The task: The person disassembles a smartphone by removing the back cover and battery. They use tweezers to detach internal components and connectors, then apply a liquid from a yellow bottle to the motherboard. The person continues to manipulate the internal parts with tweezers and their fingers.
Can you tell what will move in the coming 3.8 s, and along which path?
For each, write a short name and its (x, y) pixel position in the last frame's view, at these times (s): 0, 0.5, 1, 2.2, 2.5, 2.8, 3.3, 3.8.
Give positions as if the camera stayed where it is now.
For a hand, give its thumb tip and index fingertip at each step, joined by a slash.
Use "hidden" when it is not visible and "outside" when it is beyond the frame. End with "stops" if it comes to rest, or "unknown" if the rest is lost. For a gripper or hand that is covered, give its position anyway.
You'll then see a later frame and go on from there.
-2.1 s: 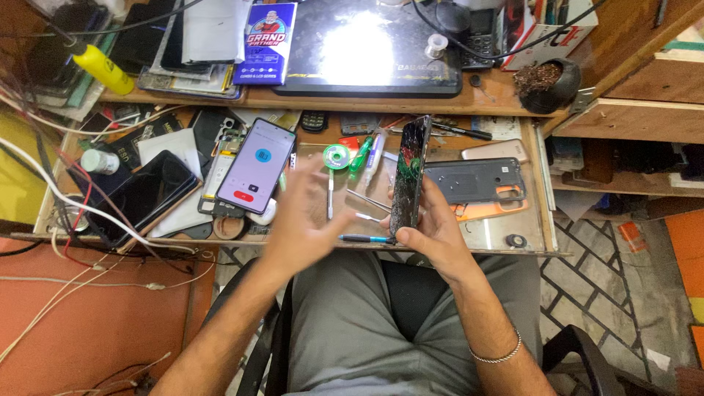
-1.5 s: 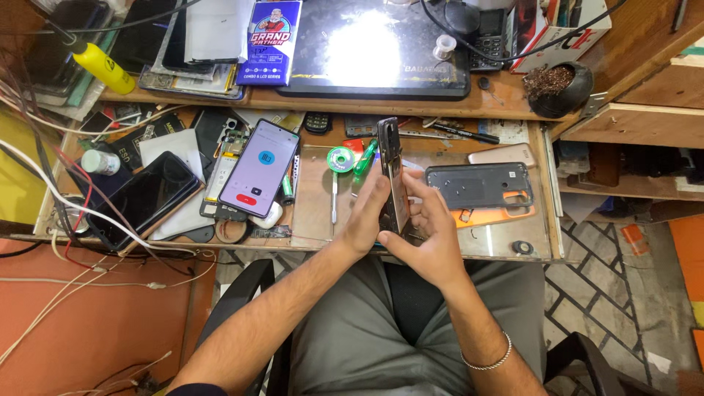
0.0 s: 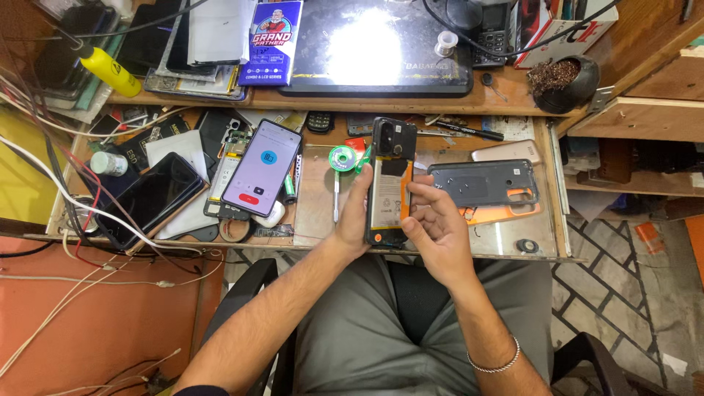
opened smartphone with cracked screen: (391, 183) (386, 184) (387, 186) (392, 215) (391, 215) (391, 218) (389, 220) (386, 215)
black motherboard cover with camera cutouts: (395, 140) (388, 142) (392, 144) (409, 175) (408, 176) (408, 179) (407, 181) (395, 171)
phone battery with orange pull tab: (389, 195) (386, 194) (386, 198) (390, 229) (387, 230) (386, 233) (384, 235) (384, 226)
small black speaker cover: (387, 238) (384, 237) (382, 241) (377, 269) (376, 269) (375, 272) (372, 273) (378, 269)
left hand: (362, 164)/(413, 164) (354, 161)/(404, 161) (360, 162)/(412, 163) (377, 169)/(420, 158) (378, 172)/(420, 158) (382, 177)/(423, 163) (383, 180)/(418, 169) (366, 167)/(406, 148)
right hand: (404, 221)/(411, 188) (408, 217)/(408, 192) (418, 214)/(419, 203) (414, 203)/(432, 161) (412, 202)/(434, 165) (412, 205)/(433, 169) (409, 205)/(432, 181) (410, 187)/(423, 182)

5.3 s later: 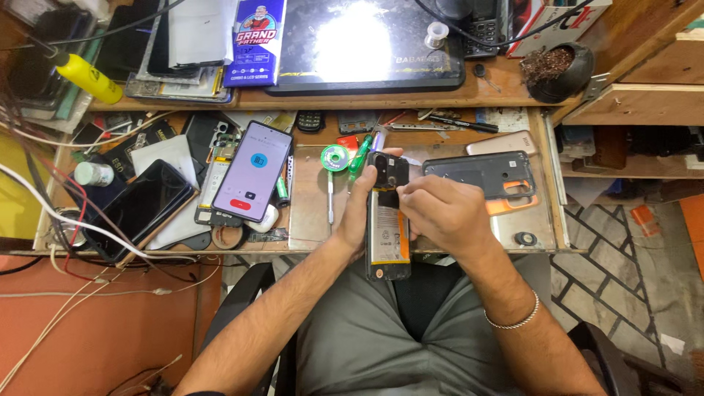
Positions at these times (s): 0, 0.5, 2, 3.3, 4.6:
black motherboard cover with camera cutouts: (389, 172) (388, 171) (416, 169) (500, 170) (500, 170)
small black speaker cover: (389, 272) (391, 272) (375, 268) (377, 267) (383, 263)
right hand: (403, 202)/(408, 199) (402, 200)/(407, 201) (424, 178)/(432, 153) (405, 198)/(413, 186) (417, 181)/(423, 174)

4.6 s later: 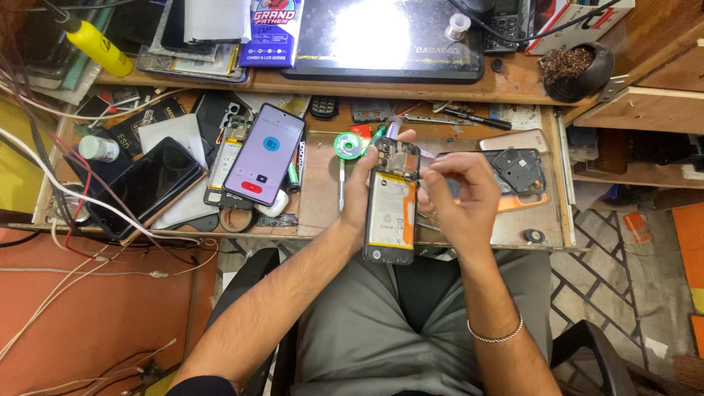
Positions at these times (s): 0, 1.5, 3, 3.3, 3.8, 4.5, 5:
left hand: (373, 143)/(413, 133) (375, 150)/(411, 139) (359, 146)/(387, 123) (363, 146)/(390, 124) (368, 146)/(402, 129) (377, 151)/(404, 131) (365, 148)/(397, 129)
right hand: (428, 174)/(435, 167) (468, 174)/(477, 164) (410, 189)/(415, 174) (436, 176)/(446, 164) (420, 183)/(425, 174) (406, 184)/(415, 175) (401, 204)/(399, 193)

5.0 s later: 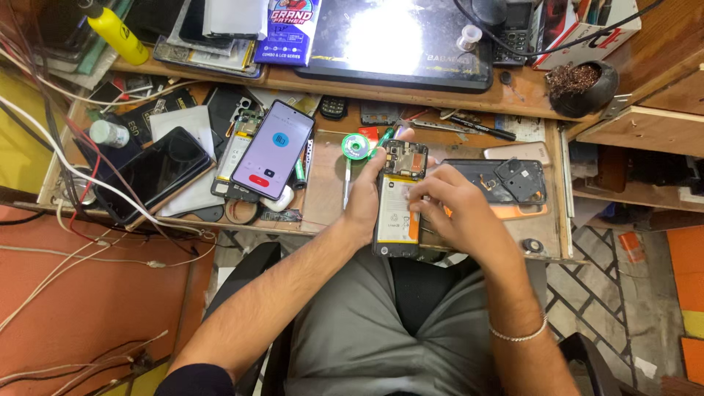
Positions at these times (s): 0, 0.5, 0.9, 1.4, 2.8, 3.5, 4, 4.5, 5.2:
opened smartphone with cracked screen: (400, 199) (401, 195) (397, 190) (396, 180) (385, 177) (389, 178) (399, 187) (402, 189) (394, 187)
phone battery with orange pull tab: (398, 211) (403, 206) (408, 202) (407, 188) (469, 164) (420, 129) (416, 122) stops
small black speaker cover: (396, 251) (403, 246) (407, 240) (413, 233) (404, 226) (400, 230) (396, 239) stops
left hand: (381, 149)/(413, 133) (371, 145)/(401, 124) (366, 152)/(390, 124) (358, 147)/(417, 149) (338, 142)/(404, 136) (342, 135)/(415, 138) (373, 146)/(419, 151) (380, 145)/(422, 156) (369, 146)/(412, 154)
right hand: (414, 206)/(413, 195) (423, 195)/(430, 187) (413, 190)/(420, 192) (438, 169)/(444, 172) (470, 172)/(495, 138) (434, 138)/(430, 117) (404, 164)/(415, 157) (407, 168)/(417, 162) (406, 185)/(410, 163)

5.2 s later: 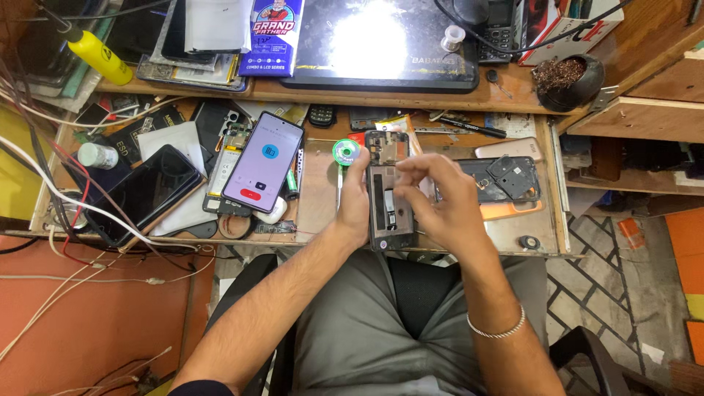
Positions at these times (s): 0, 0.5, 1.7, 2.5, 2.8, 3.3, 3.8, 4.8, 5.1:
opened smartphone with cracked screen: (389, 191) (381, 182) (404, 210) (397, 218) (404, 215) (399, 218) (396, 220) (394, 218) (392, 212)
small black speaker cover: (394, 242) (394, 230) (414, 156) (405, 163) (414, 162) (410, 165) (411, 168) (413, 166) (427, 152)
left hand: (362, 151)/(405, 157) (342, 141)/(405, 146) (370, 158)/(436, 181) (386, 165)/(428, 203) (388, 166)/(416, 135) (389, 175)/(419, 147) (396, 175)/(419, 147) (395, 170)/(427, 183) (379, 162)/(409, 140)
right hand: (400, 190)/(403, 169) (441, 184)/(450, 166) (418, 169)/(423, 143) (417, 169)/(415, 152) (416, 171)/(435, 150) (413, 180)/(428, 162) (414, 183)/(429, 163) (416, 181)/(431, 166) (426, 160)/(439, 145)

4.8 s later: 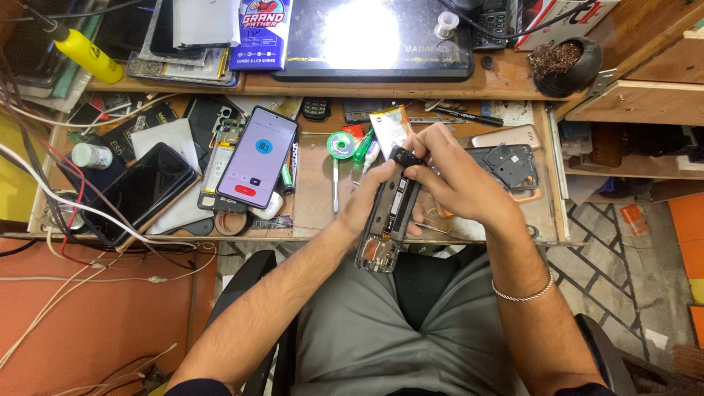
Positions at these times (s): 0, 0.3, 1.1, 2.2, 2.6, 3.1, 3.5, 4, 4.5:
opened smartphone with cracked screen: (388, 210) (386, 204) (385, 206) (391, 212) (391, 209) (387, 206) (373, 187) (409, 142) (400, 198)
small black speaker cover: (406, 157) (420, 143) hidden hidden hidden hidden (416, 157) hidden hidden
left hand: (389, 161)/(421, 175) (372, 154)/(402, 132) (370, 153)/(419, 139) (389, 157)/(424, 184) (377, 151)/(424, 172) (370, 147)/(413, 135) (321, 147)/(379, 134) (321, 149)/(373, 126) (360, 144)/(420, 149)
right hand: (410, 172)/(424, 157) (418, 151)/(431, 135) (435, 146)/(437, 138) (406, 172)/(415, 161) (402, 165)/(410, 148) (410, 167)/(411, 150) (420, 207)/(430, 182) (476, 138)/(475, 126) (432, 125)/(424, 125)

